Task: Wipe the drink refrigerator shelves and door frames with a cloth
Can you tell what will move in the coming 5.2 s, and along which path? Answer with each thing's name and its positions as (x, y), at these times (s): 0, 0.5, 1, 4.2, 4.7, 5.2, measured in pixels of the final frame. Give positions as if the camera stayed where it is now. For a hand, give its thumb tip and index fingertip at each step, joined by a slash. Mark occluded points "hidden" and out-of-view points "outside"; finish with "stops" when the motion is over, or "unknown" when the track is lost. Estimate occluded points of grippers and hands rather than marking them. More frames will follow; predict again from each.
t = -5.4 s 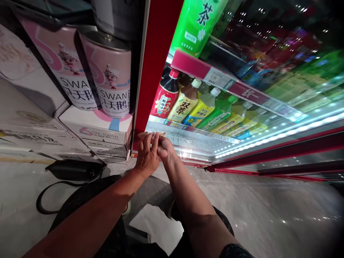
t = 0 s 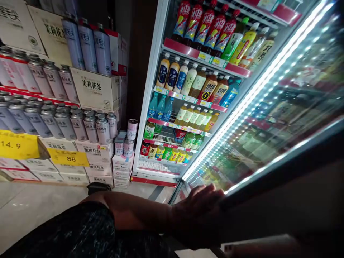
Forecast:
beige cleaning cloth: hidden hidden hidden (199, 231) (185, 239) (184, 248)
glass refrigerator door with LED strips: (269, 133) (328, 148) outside (212, 208) stops

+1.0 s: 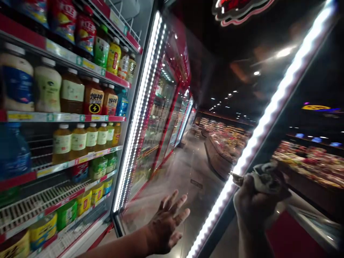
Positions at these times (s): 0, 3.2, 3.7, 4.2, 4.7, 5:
beige cleaning cloth: (268, 179) (156, 248) outside outside outside outside
glass refrigerator door with LED strips: (202, 136) (170, 199) stops
left hand: (177, 240)/(190, 212) (139, 252)/(136, 241) unknown
right hand: (240, 170)/(263, 164) outside/(151, 257) outside outside outside outside

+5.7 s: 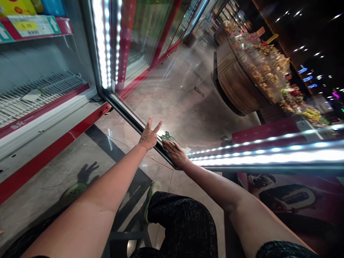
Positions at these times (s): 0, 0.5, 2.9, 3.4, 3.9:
beige cleaning cloth: (168, 143) (153, 132) (120, 97) (115, 93) (113, 89)
left hand: (154, 135)/(161, 121) (146, 129)/(151, 115) unknown
right hand: (170, 152)/(162, 146) (154, 141)/(148, 135) (123, 108)/(118, 103) (116, 99)/(112, 95) (115, 98)/(106, 92)

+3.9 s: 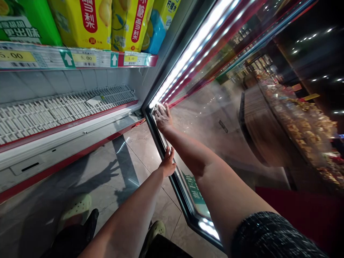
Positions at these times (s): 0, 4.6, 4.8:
beige cleaning cloth: (158, 110) (197, 184) (205, 183)
right hand: (156, 119)/(150, 111) (199, 197)/(192, 184) (206, 204)/(198, 190)

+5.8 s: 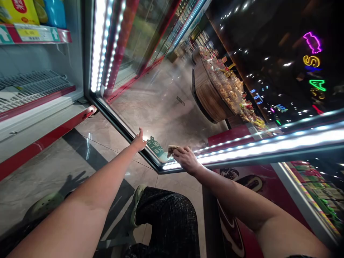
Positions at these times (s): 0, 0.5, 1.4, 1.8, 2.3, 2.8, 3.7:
beige cleaning cloth: (173, 150) (176, 153) (164, 138) (156, 134) (151, 130) (139, 117) (129, 120)
right hand: (173, 161)/(173, 161) (177, 158)/(176, 159) (163, 149)/(160, 143) (157, 144)/(153, 138) (151, 134)/(147, 128) (141, 126)/(137, 120) (131, 122)/(125, 118)

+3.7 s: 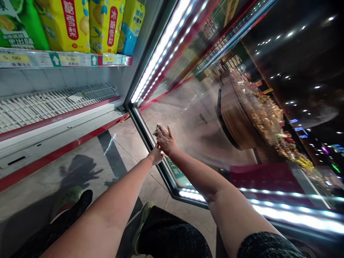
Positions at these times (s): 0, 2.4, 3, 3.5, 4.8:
beige cleaning cloth: (157, 133) (142, 95) (147, 90) (147, 95) (154, 101)
left hand: (163, 154)/(167, 145) (161, 151)/(165, 141) (159, 141)/(160, 131) (162, 135)/(148, 123) (165, 138)/(160, 127)
right hand: (158, 135)/(154, 130) (141, 100)/(138, 94) (145, 97)/(143, 90) (147, 97)/(144, 91) (154, 109)/(149, 101)

